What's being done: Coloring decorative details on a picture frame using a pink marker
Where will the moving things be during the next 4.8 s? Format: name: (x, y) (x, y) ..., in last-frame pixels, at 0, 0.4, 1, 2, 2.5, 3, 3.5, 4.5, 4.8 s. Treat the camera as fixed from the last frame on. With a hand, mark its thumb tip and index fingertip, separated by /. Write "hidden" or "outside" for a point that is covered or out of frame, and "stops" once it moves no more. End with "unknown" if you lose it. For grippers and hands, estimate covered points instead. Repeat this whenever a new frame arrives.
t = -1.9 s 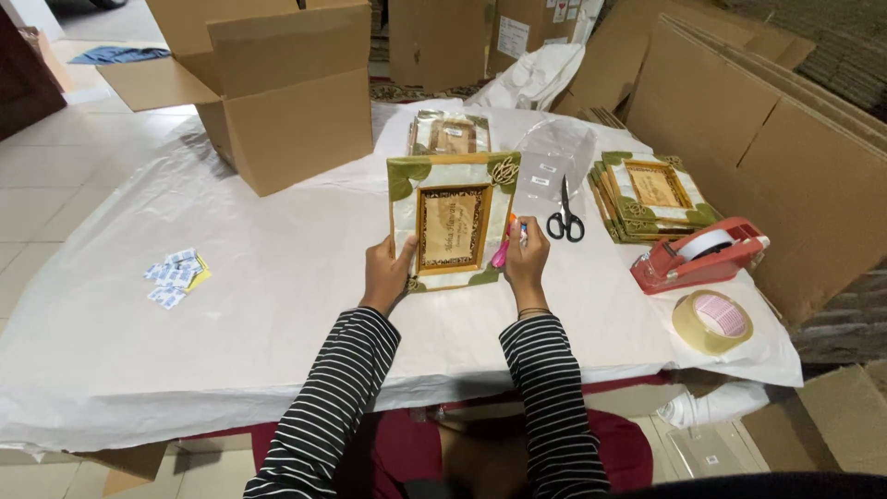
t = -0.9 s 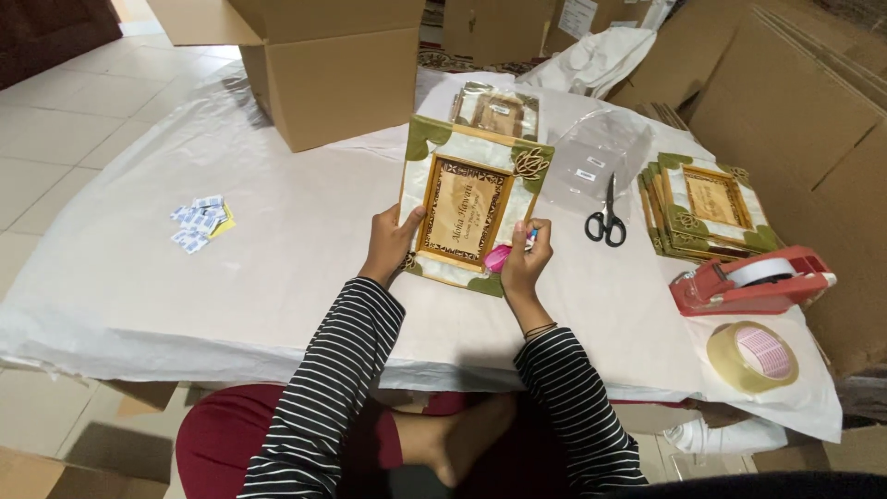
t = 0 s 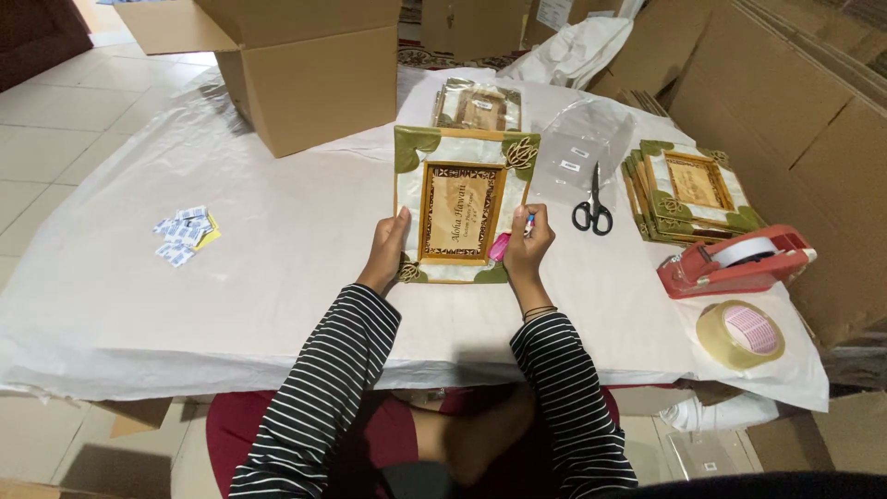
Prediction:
green and white picture frame with gold trim: (462, 208) (465, 212) (472, 213) (475, 215) (467, 210) (443, 203) (445, 206) (442, 201) (456, 222)
pink, blue and orange cloth: (507, 241) (511, 245) (520, 245) (522, 245) (515, 227) (507, 208) (492, 213) (441, 263) (462, 247)
left hand: (405, 209)/(406, 243) (410, 211)/(403, 247) (423, 215)/(412, 245) (425, 217)/(445, 226) (421, 226)/(440, 232) (434, 233)/(440, 219) (445, 246)/(447, 212) (435, 238)/(440, 206) (438, 255)/(445, 224)
right hand: (523, 206)/(520, 220) (529, 212)/(525, 226) (538, 214)/(532, 226) (540, 221)/(544, 224) (515, 228)/(532, 207) (511, 210)/(526, 182) (502, 219)/(491, 199) (444, 260)/(437, 252) (469, 240)/(465, 233)

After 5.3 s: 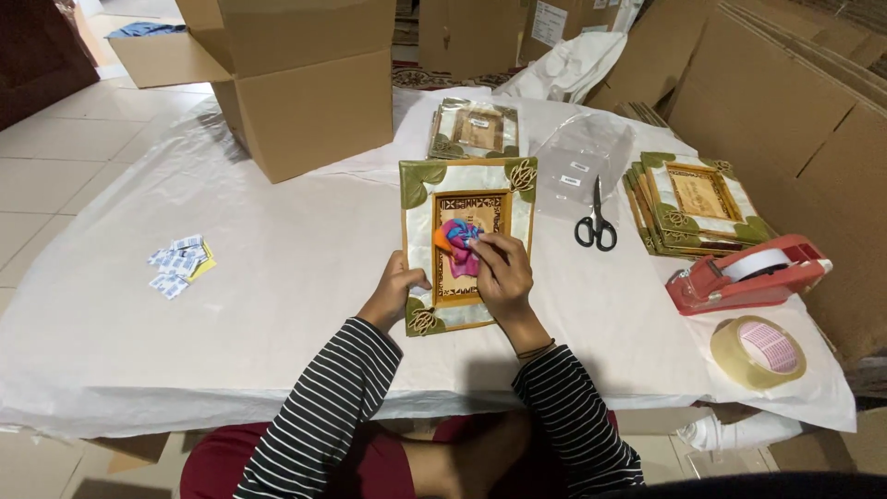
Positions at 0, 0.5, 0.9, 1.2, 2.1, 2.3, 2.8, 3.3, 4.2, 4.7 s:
green and white picture frame with gold trim: (467, 244) (470, 244) (479, 241) (474, 235) (458, 222) (457, 221) (445, 218) (449, 219) stops
pink, blue and orange cloth: (459, 245) (477, 242) (498, 238) (480, 234) (452, 262) (457, 268) (467, 260) (453, 279) stops
left hand: (422, 286)/(419, 271) (445, 293)/(427, 298) (449, 298)/(443, 298) (454, 298)/(445, 296) (441, 281)/(434, 285) (441, 279)/(433, 283) (435, 276)/(423, 285) stops
right hand: (482, 242)/(471, 242) (485, 244)/(474, 233) (493, 242)/(505, 229) (461, 263)/(481, 220) (454, 271)/(448, 266) (461, 276)/(454, 275) (469, 267)/(465, 266) (452, 282)/(450, 283) (457, 276)/(453, 280) (455, 287)/(445, 287)

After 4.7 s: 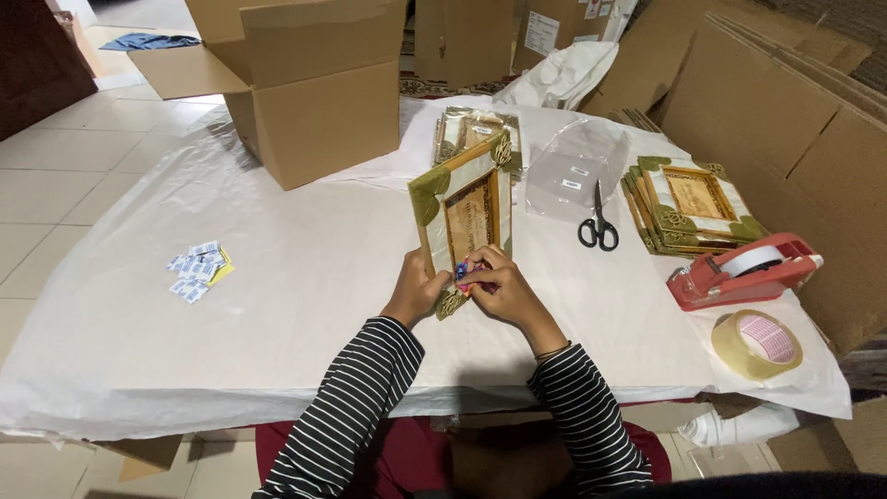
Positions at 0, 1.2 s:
green and white picture frame with gold trim: (467, 219) (486, 227)
pink, blue and orange cloth: (466, 274) (506, 227)
left hand: (447, 274)/(441, 278) (466, 284)/(449, 285)
right hand: (469, 286)/(460, 285) (512, 227)/(509, 216)

